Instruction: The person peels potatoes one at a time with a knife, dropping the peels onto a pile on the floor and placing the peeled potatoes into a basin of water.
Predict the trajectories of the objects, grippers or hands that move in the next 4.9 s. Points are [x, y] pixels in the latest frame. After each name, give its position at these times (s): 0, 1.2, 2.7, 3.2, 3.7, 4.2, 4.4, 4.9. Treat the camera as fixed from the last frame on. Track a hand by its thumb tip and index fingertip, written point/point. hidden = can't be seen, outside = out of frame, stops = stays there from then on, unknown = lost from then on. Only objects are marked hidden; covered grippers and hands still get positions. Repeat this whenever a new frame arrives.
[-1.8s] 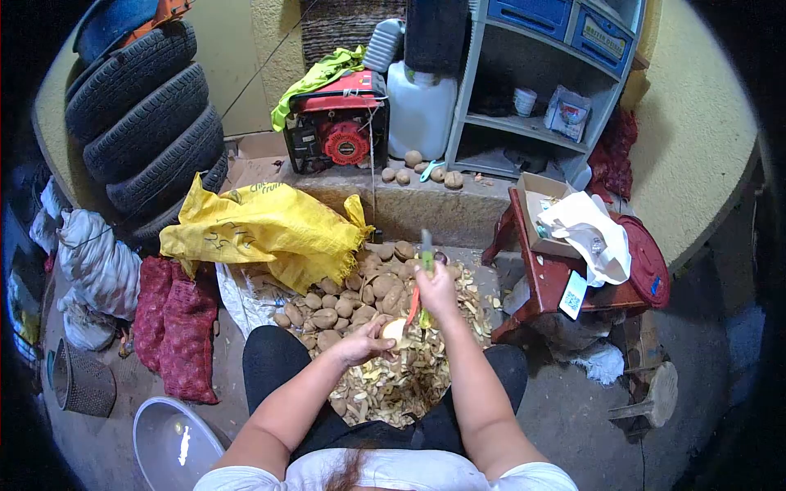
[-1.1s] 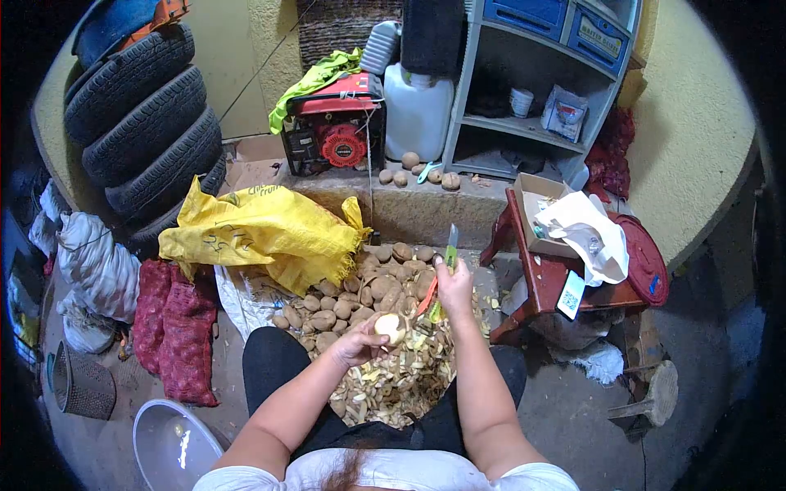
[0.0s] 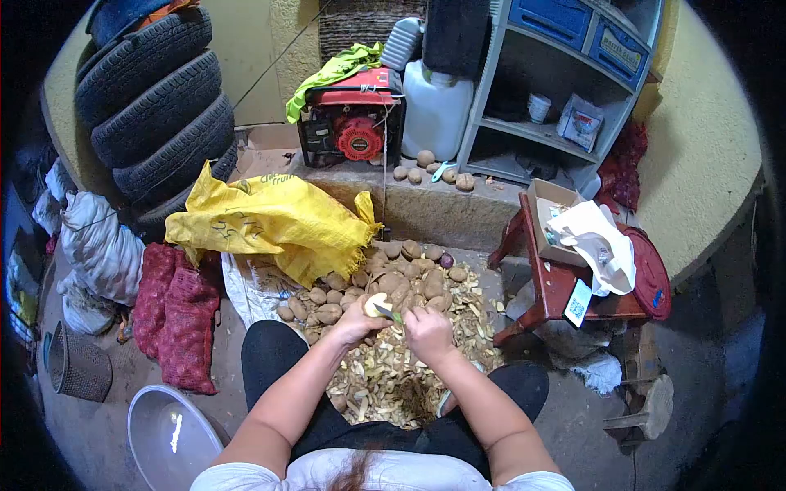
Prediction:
partly peeled potato: [377, 307] [395, 313] [395, 318] [400, 323] [397, 319] [398, 326] stops
bunch of green knife and orange and yellow-green peelers: [409, 322] [444, 289] [447, 283] [445, 288] [461, 283] [441, 284] stops
left hand: [392, 322]/[383, 301] [390, 302]/[399, 305] [387, 298]/[400, 308] [395, 303]/[406, 313] [387, 300]/[401, 308] [388, 303]/[402, 313] [395, 307]/[404, 313] [409, 350]/[401, 318]
right hand: [410, 323]/[407, 313] [436, 273]/[437, 282] [442, 268]/[444, 277] [441, 272]/[443, 280] [459, 265]/[458, 273] [435, 271]/[436, 282] stops

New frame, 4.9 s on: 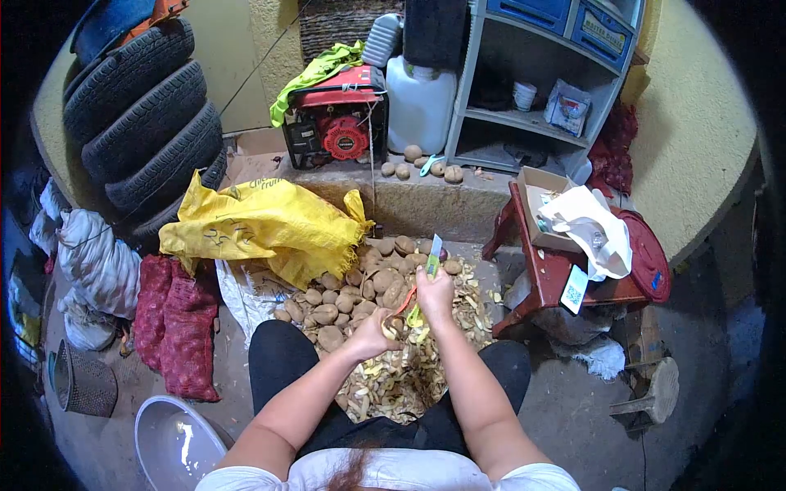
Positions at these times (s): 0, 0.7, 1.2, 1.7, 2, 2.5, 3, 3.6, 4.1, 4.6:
bunch of green knife and orange and yellow-green peelers: [427, 281] [450, 273] [437, 277] [458, 275] [438, 277] [447, 275] [430, 277] [462, 268] [458, 272] [429, 281]
left hand: [401, 346]/[392, 314] [397, 335]/[394, 306] [398, 331]/[404, 312] [386, 346]/[398, 315] [398, 339]/[396, 311] [400, 353]/[401, 319] [405, 349]/[401, 318] stops
right hand: [420, 267]/[424, 279] [447, 256]/[446, 262] [430, 261]/[434, 271] [452, 258]/[452, 270] [430, 261]/[434, 270] [442, 260]/[447, 273] [421, 264]/[428, 274] [457, 251]/[462, 259] [452, 257]/[454, 267] [424, 268]/[430, 273]

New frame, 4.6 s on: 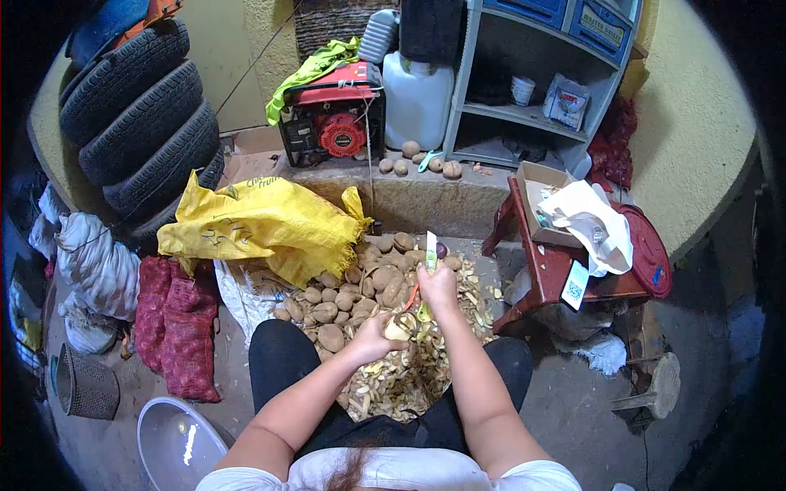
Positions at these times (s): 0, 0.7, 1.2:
bunch of green knife and orange and yellow-green peelers: [429, 279] [444, 271] [435, 277]
left hand: [406, 344]/[399, 320] [379, 306]/[392, 309] [388, 308]/[393, 310]
right hand: [423, 266]/[430, 271] [439, 254]/[441, 266] [428, 264]/[433, 274]

